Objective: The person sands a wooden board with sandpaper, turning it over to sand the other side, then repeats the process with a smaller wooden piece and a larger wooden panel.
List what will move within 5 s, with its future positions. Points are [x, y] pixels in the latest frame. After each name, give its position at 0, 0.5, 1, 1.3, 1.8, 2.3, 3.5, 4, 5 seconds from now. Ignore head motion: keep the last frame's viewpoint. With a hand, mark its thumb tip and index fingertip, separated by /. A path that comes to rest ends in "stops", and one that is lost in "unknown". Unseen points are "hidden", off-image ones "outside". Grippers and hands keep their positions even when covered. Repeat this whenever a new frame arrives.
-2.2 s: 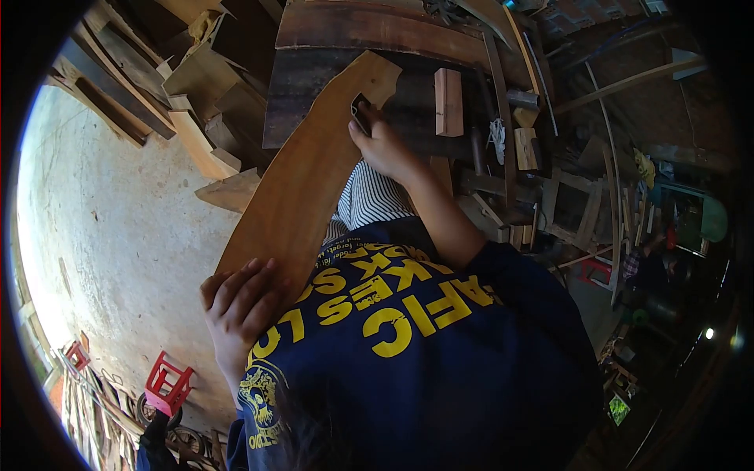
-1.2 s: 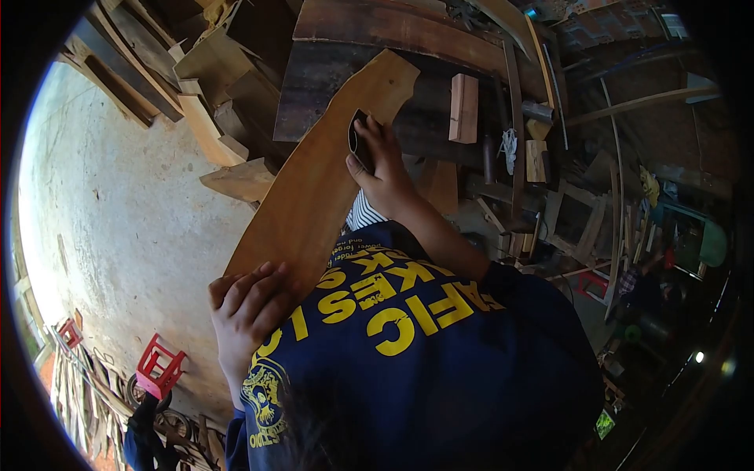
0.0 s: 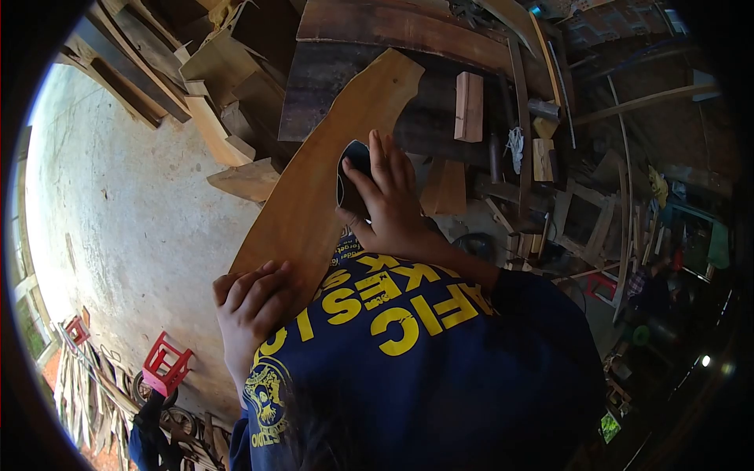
long light wooden board: [313, 174] [308, 177] [318, 176] [328, 174] [330, 173] [321, 175] [332, 176] [322, 174] [331, 170]
dark sandpaper sheet: [353, 174] [342, 171] [378, 121] [404, 85] [389, 107] [351, 167] [374, 143] [361, 158] [385, 117]
left hand: [293, 296]/[294, 284] [282, 292]/[278, 289] [297, 299]/[293, 288] [299, 298]/[297, 289] [304, 296]/[301, 287] [304, 301]/[302, 290] [306, 300]/[303, 290] [294, 296]/[292, 290] [291, 300]/[291, 285]
right hand: [344, 211]/[348, 161] [327, 196]/[339, 144] [362, 125]/[375, 105] [392, 86]/[400, 75] [377, 112]/[376, 92] [328, 201]/[324, 155] [357, 157]/[359, 122] [344, 185]/[339, 146] [369, 126]/[370, 101]

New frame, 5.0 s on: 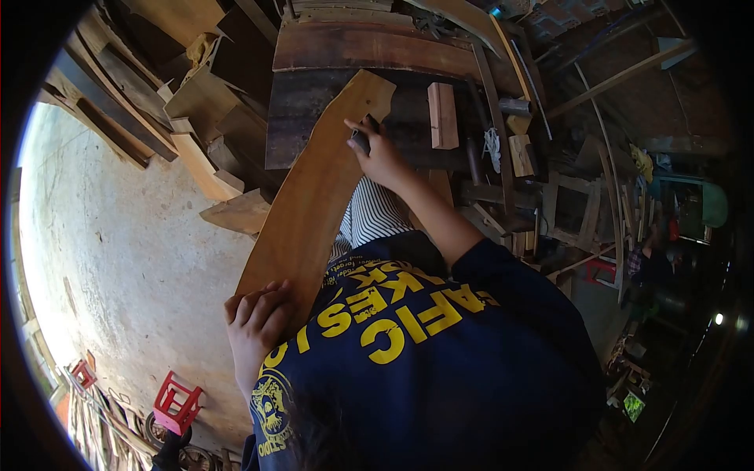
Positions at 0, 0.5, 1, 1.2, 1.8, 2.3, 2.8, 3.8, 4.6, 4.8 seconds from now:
long light wooden board: [318, 188] [314, 191] [314, 189] [312, 189] [307, 190] [297, 193] [302, 195] [270, 207] [279, 191] [281, 186]
dark sandpaper sheet: [363, 135] [363, 124] [368, 123] [372, 109] [361, 135] [336, 174] [356, 106] [338, 155] [320, 176] [320, 177]
left hand: [293, 315]/[292, 300] [292, 312]/[291, 297] [292, 310]/[290, 297] [290, 309]/[289, 296] [289, 309]/[286, 297] [286, 311]/[284, 295] [283, 310]/[281, 295] [261, 312]/[264, 291] [249, 292]/[246, 285] [248, 291]/[244, 282]
right hand: [349, 145]/[347, 121] [349, 132]/[349, 111] [356, 128]/[358, 109] [362, 112]/[363, 97] [346, 139]/[350, 121] [320, 198]/[316, 166] [342, 109]/[350, 95] [325, 163]/[325, 137] [317, 204]/[309, 162] [319, 210]/[310, 166]

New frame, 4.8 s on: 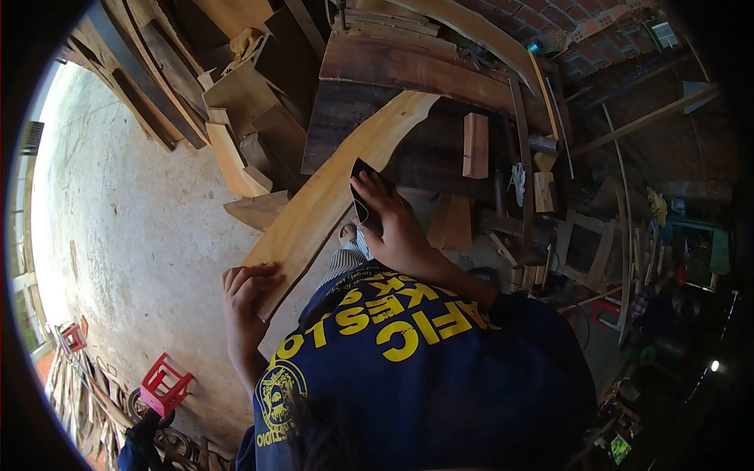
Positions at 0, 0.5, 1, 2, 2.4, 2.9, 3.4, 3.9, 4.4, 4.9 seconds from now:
long light wooden board: [326, 193] [330, 191] [334, 191] [337, 191] [350, 199] [352, 193] [347, 194] [350, 198] [349, 197] [349, 204]
dark sandpaper sheet: [365, 191] [372, 190] [385, 174] [375, 184] [365, 211] [385, 170] [351, 224] [374, 190] [336, 218] [332, 238]
left hand: [279, 289]/[276, 280] [275, 288]/[273, 277] [281, 290]/[278, 279] [283, 285]/[284, 273] [314, 289]/[309, 268] [307, 283]/[300, 267] [300, 282]/[295, 265] [307, 284]/[300, 268] [305, 285]/[298, 269] [312, 281]/[304, 273]
right hand: [359, 221]/[357, 179] [367, 222]/[364, 177] [379, 196]/[385, 160] [379, 217]/[369, 168] [371, 254]/[346, 206] [390, 205]/[377, 158] [359, 272]/[329, 241] [371, 226]/[355, 201] [347, 259]/[317, 245] [349, 276]/[315, 269]

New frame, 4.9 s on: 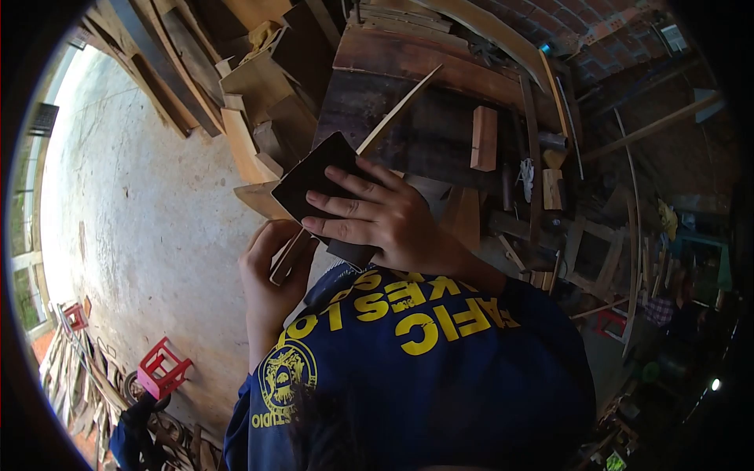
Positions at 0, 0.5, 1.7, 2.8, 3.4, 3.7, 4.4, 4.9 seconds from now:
long light wooden board: [349, 167] [337, 176] [329, 173] [317, 155] [388, 164] [418, 177] [426, 188] [393, 180]
dark sandpaper sheet: [330, 198] [368, 138] [329, 186] [307, 180] [382, 181] [411, 194] [412, 218] [395, 132]
left hand: [307, 243]/[299, 232] [308, 237]/[299, 222] [309, 239]/[302, 223] [292, 222]/[284, 208] [358, 239]/[350, 224] [392, 250]/[383, 234] [405, 265]/[399, 253] [359, 270]/[349, 260]
right hand: [344, 240]/[310, 225] [379, 172]/[350, 145] [343, 219]/[313, 203] [335, 209]/[293, 184] [399, 226]/[373, 200] [433, 221]/[412, 199] [436, 242]/[411, 231] [411, 160]/[391, 141]

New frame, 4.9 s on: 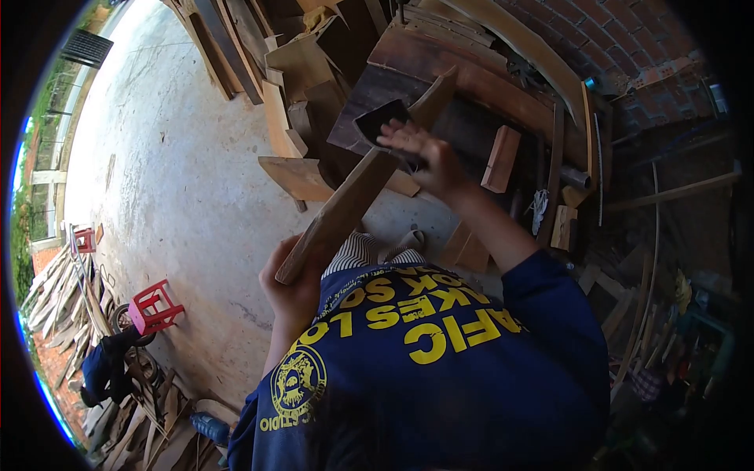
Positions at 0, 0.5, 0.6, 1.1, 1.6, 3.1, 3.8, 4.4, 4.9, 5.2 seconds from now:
long light wooden board: [370, 174] [356, 161] [357, 165] [364, 177] [364, 179] [352, 178] [335, 173] [340, 196] [340, 192] [340, 186]
dark sandpaper sheet: [389, 131] [397, 119] [419, 113] [418, 120] [430, 122] [396, 137] [336, 197] [373, 168] [346, 172] [340, 168]
left hand: [317, 249]/[310, 238] [283, 229]/[280, 228] [281, 232]/[278, 230] [296, 247]/[312, 243] [287, 254]/[302, 252] [276, 240]/[286, 238] [258, 226]/[252, 217] [275, 250]/[282, 246] [275, 248]/[276, 248] [272, 243]/[281, 237]
right hand: [402, 160]/[381, 138] [397, 155]/[386, 126] [411, 144]/[409, 118] [412, 138]/[407, 120] [415, 146]/[415, 128] [401, 163]/[387, 138] [345, 225]/[330, 201] [386, 197]/[369, 163] [367, 197]/[339, 168] [359, 185]/[337, 166]

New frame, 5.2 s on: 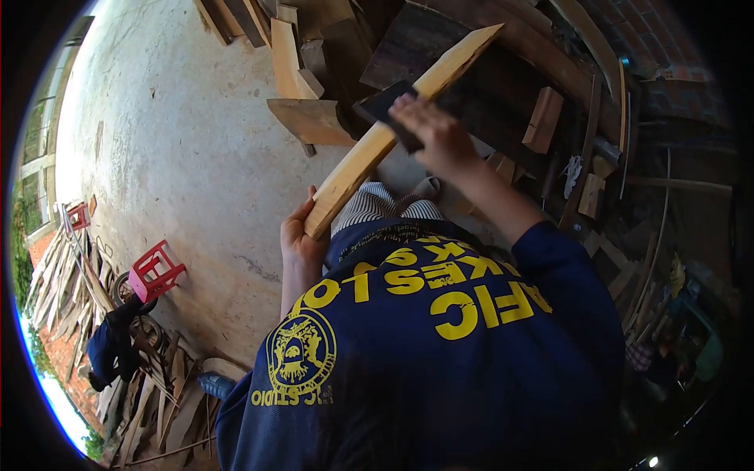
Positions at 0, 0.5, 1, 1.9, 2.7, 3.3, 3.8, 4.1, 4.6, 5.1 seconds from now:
long light wooden board: [386, 132] [370, 116] [381, 125] [377, 127] [395, 119] [385, 114] [396, 102] [392, 111] [399, 104] [389, 116]
dark sandpaper sheet: [396, 112] [409, 81] [419, 69] [383, 74] [336, 136] [411, 61] [457, 25] [440, 31] [455, 31] [441, 36]
left hand: [306, 198]/[314, 190] [282, 175]/[289, 170] [303, 187]/[309, 183] [304, 189]/[322, 186] [309, 199]/[325, 193] [297, 198]/[310, 189] [292, 200]/[308, 184] [287, 211]/[303, 201] [300, 205]/[312, 198] [312, 206]/[317, 204]
right hand: [417, 133]/[394, 110] [426, 112]/[403, 87] [438, 95]/[416, 69] [403, 97]/[379, 70] [357, 137]/[338, 132] [436, 82]/[410, 57] [458, 45]/[457, 27] [422, 37]/[450, 28] [430, 27]/[465, 26] [419, 44]/[452, 25]

